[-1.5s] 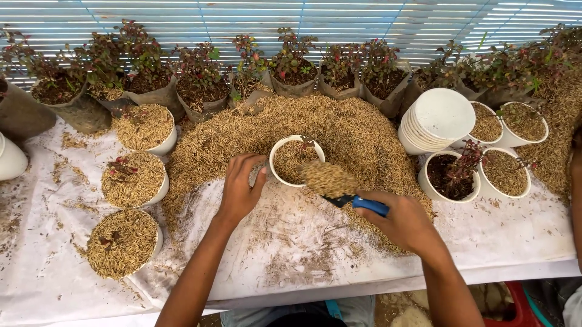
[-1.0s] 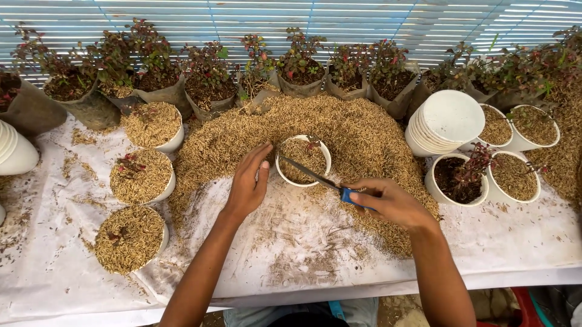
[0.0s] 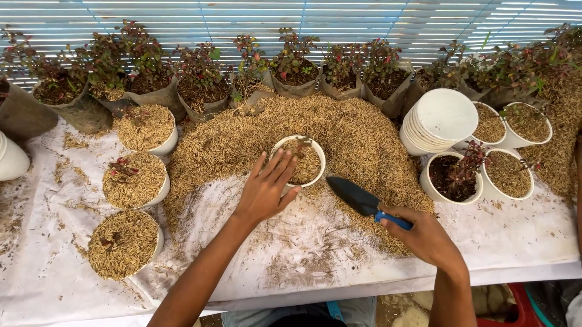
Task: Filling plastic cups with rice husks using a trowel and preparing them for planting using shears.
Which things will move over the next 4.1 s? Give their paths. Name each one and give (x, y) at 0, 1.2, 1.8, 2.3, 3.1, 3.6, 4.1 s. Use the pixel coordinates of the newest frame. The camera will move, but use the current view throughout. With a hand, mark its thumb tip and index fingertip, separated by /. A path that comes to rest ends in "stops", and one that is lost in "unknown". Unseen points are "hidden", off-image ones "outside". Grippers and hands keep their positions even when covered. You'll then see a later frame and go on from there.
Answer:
black trowel with blue handle: (366, 203) (346, 148) (335, 153) (326, 145) (335, 165) (334, 163) (347, 197)
left hand: (302, 186)/(299, 160) (297, 180)/(294, 164) (302, 172)/(287, 141) (312, 185)/(286, 140) (309, 193)/(302, 183) (305, 179)/(291, 146) (278, 181)/(278, 166)
right hand: (384, 226)/(378, 214) (354, 170)/(355, 156) (349, 173)/(349, 159) (346, 160)/(341, 151) (348, 187)/(347, 175) (347, 187)/(345, 174) (358, 214)/(356, 206)

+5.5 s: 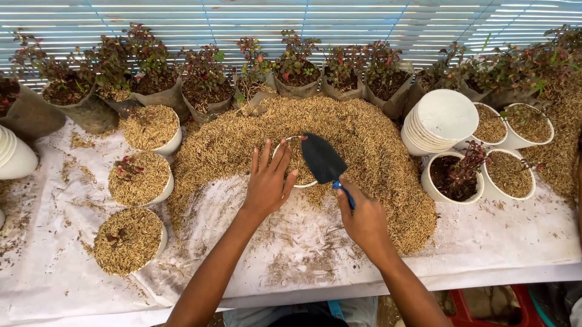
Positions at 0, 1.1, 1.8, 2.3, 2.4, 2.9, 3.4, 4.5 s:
black trowel with blue handle: (329, 169) (349, 197) (350, 179) (333, 178) (334, 170) (352, 158) (339, 175) (340, 178)
white cup with rice husks and seedling: (299, 161) (299, 161) (299, 161) (299, 161) (299, 161) (301, 161) (228, 133) (126, 134)
left hand: (298, 170)/(291, 150) (284, 184)/(283, 173) (290, 182)/(290, 176) (264, 174)/(260, 155) (276, 169)/(268, 159) (282, 172)/(277, 161) (211, 151)/(205, 136) (106, 152)/(102, 148)
right hand: (338, 195)/(337, 184) (356, 214)/(356, 211) (364, 205)/(363, 190) (345, 204)/(343, 193) (346, 196)/(344, 185) (360, 182)/(359, 172) (344, 199)/(347, 187) (346, 202)/(348, 189)

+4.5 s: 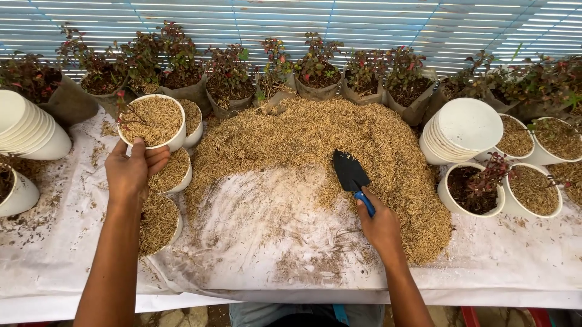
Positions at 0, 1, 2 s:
left hand: (134, 140)/(131, 136) (255, 169)/(261, 160) (309, 170)/(309, 180)
right hand: (358, 205)/(361, 192) (353, 188)/(356, 181) (317, 171)/(316, 165)

